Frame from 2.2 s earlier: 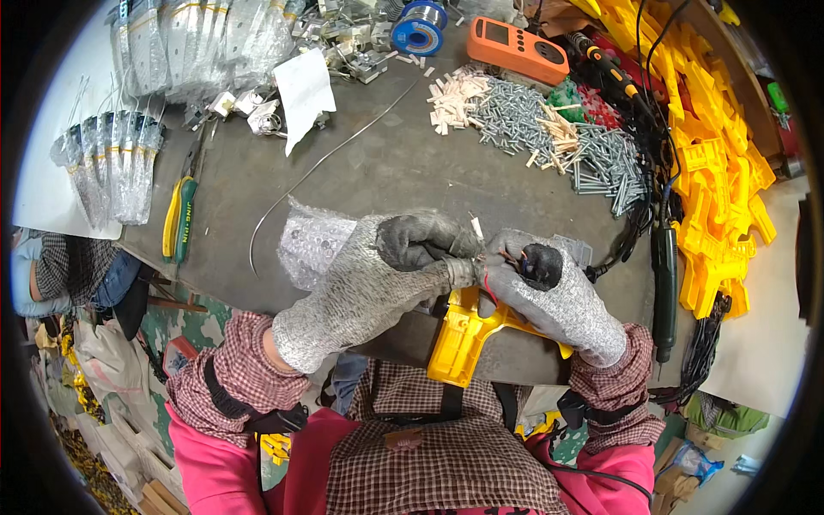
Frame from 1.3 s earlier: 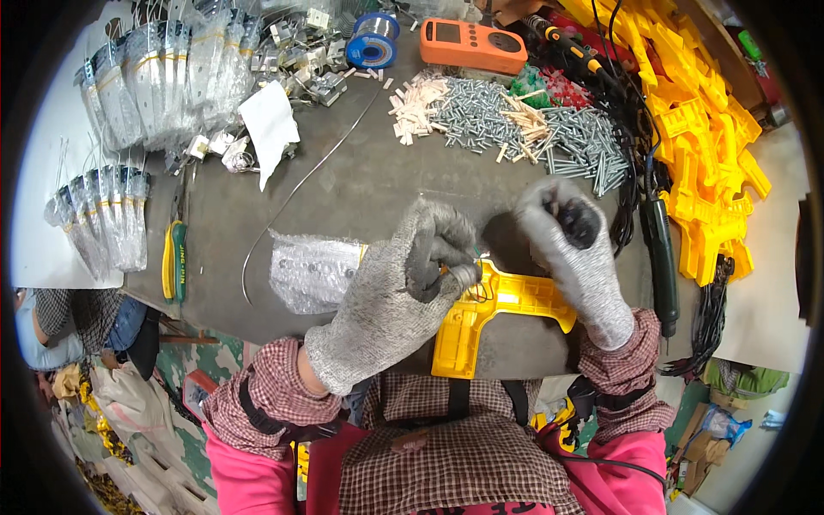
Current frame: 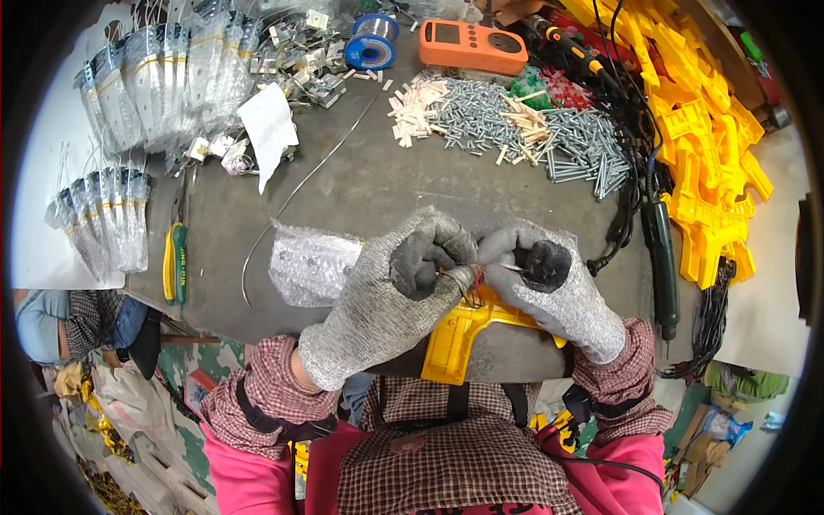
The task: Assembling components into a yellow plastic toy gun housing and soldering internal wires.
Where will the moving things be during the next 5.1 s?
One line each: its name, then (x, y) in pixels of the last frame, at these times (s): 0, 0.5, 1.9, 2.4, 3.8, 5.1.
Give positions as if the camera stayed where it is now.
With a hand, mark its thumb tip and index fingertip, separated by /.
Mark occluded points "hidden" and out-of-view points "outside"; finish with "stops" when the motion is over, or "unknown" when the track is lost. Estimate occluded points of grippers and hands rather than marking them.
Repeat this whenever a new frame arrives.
black power cord: (610, 250) (610, 250) (610, 250) (610, 250) (610, 250) (642, 269)
left hand: (462, 277)/(462, 258) (460, 297)/(473, 271) (473, 300)/(527, 240) (456, 283)/(501, 227) (466, 261)/(478, 239) (414, 296)/(458, 270)
right hand: (487, 276)/(480, 264) (489, 282)/(485, 269) (491, 284)/(498, 260) (493, 286)/(492, 268) (526, 276)/(524, 261) (484, 295)/(481, 277)

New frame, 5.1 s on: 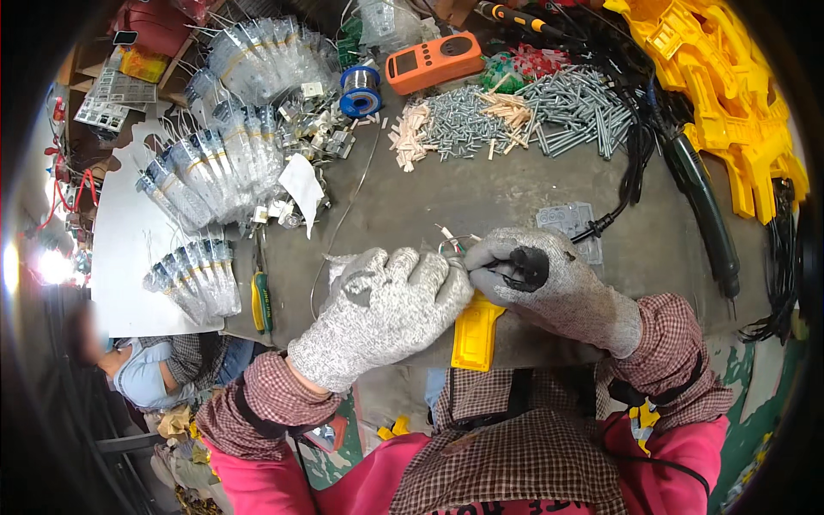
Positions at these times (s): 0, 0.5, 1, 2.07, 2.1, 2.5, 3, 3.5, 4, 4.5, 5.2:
left hand: (426, 295)/(454, 267) (451, 284)/(449, 281) (463, 282)/(443, 276) (460, 282)/(447, 292) (460, 279)/(445, 287) (392, 180)/(395, 167) (395, 192)/(401, 174) (436, 277)/(434, 260) (458, 288)/(461, 264) (468, 267)/(455, 265) (443, 247)/(440, 247)
right hand: (477, 284)/(473, 269) (477, 287)/(471, 262) (480, 284)/(473, 264) (478, 293)/(473, 284) (478, 291)/(474, 282) (482, 289)/(476, 276) (483, 276)/(476, 263) (481, 285)/(477, 271) (484, 286)/(481, 275) (497, 288)/(490, 270) (455, 273)/(449, 245)

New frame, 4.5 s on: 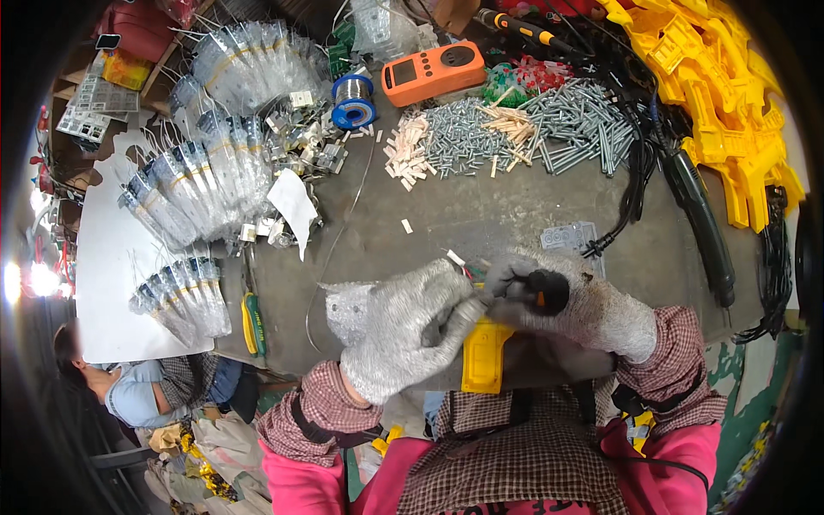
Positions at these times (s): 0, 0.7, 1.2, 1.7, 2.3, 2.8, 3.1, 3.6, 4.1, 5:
yellow gun housing with bubble-wrapped metal plate: (485, 337) (485, 337) (485, 337) (485, 337) (485, 337) (485, 337) (485, 317) (489, 313) (490, 313) (484, 311)
white sticker sheet: (292, 205) (292, 205) (292, 205) (227, 224) (265, 255) stops
metal thermostat switch: hidden hidden hidden hidden (581, 436) (604, 407) (576, 402) (566, 397) (559, 394) hidden
black power cord: (600, 245) (613, 248) (623, 244) (616, 244) (607, 245) stops
left hand: (477, 294)/(462, 292) (449, 272)/(445, 271) (384, 258)/(372, 248) (244, 261)/(250, 257) (377, 450)/(410, 448) (456, 379)/(450, 310) (464, 366)/(454, 297) (439, 360)/(430, 293) (430, 343)/(408, 336) (446, 360)/(420, 324)
right hand: (506, 314)/(498, 296) (461, 298)/(454, 270) (469, 294)/(468, 278) (561, 269)/(543, 223) (582, 402)/(577, 398) (613, 375)/(601, 350) (594, 370)/(586, 337) (575, 353)/(561, 325) (565, 344)/(541, 321) (513, 358)/(496, 320)

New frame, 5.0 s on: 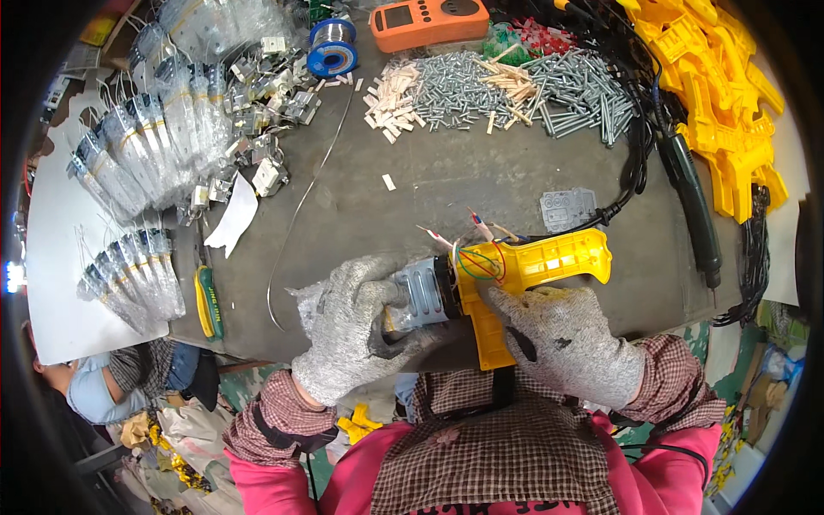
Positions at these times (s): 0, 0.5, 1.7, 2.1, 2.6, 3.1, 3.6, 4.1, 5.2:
black and orange soldering iron: outside outside outside outside (650, 248) (620, 257) (620, 255) (620, 255) (641, 234)
length of solder wire: (299, 209) (299, 209) (296, 214) (300, 201) (348, 189) (362, 207) (362, 205) (364, 202) (344, 223)
left hand: (433, 334)/(405, 294) (432, 335)/(418, 277) (266, 342)/(278, 317) (271, 324)/(281, 307) (426, 291)/(433, 243) (444, 270)/(435, 225) (444, 260)/(437, 218) (445, 260)/(441, 211) (402, 304)/(379, 251)
right hand: (509, 331)/(490, 288) (537, 334)/(536, 275) (605, 243)/(585, 192) outside (700, 269)/(708, 226) (682, 276)/(680, 244) (685, 277)/(683, 245) (680, 280)/(688, 249) (675, 245)/(701, 229)

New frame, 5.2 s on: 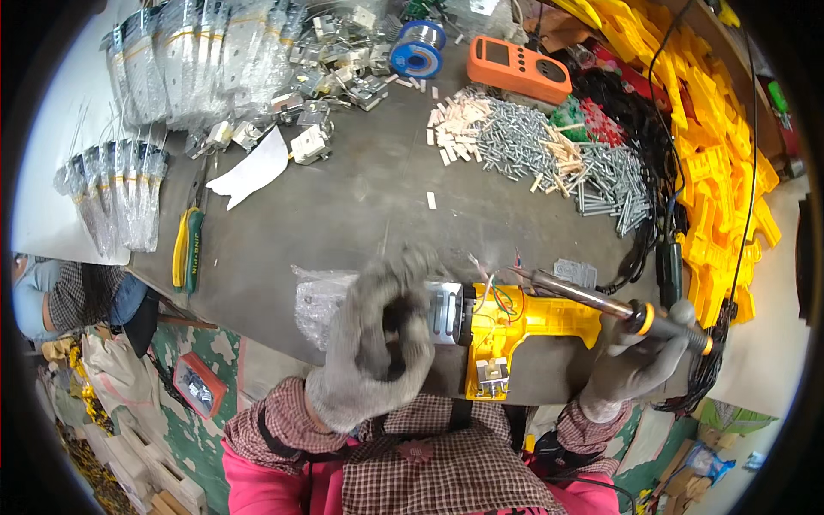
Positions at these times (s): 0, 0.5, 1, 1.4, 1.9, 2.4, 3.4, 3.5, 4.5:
black and orange soldering iron: (633, 315) (600, 331) (596, 331) (596, 330) (595, 331) (607, 328) (611, 331) (611, 331) (623, 328)
length of solder wire: (386, 225) (414, 254) (420, 256) (422, 256) (434, 224) (431, 240) stops
left hand: (415, 320)/(423, 265) (440, 360)/(470, 346) (441, 363)/(473, 339) (438, 371)/(490, 342) (429, 291)/(446, 276) (444, 363)/(475, 346) (451, 344)/(492, 328) (452, 345)/(492, 329) (456, 359)/(493, 342)
right hand: (654, 330)/(678, 323) (629, 330)/(635, 294) (625, 321)/(634, 293) (617, 328)/(636, 292) (642, 312)/(626, 301) (639, 315)/(616, 302) (637, 317)/(613, 303) (637, 316)/(614, 302) (648, 316)/(623, 306)

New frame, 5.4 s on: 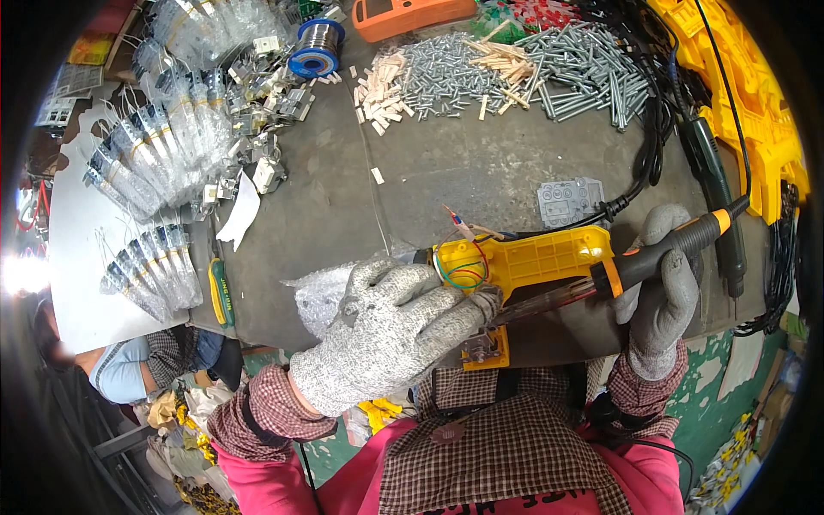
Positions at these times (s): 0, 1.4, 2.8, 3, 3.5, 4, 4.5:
length of solder wire: (380, 219) (381, 219) (374, 209) (381, 222) (385, 232) (392, 232) (398, 233)
left hand: (445, 343)/(486, 298) (440, 346)/(477, 307) (417, 327)/(430, 308) (410, 334)/(426, 315) (414, 339)/(435, 321) (422, 343)/(447, 315) (423, 340)/(440, 318)
right hand: (673, 245)/(644, 233) (673, 241)/(647, 229) (671, 241)/(650, 225) stops

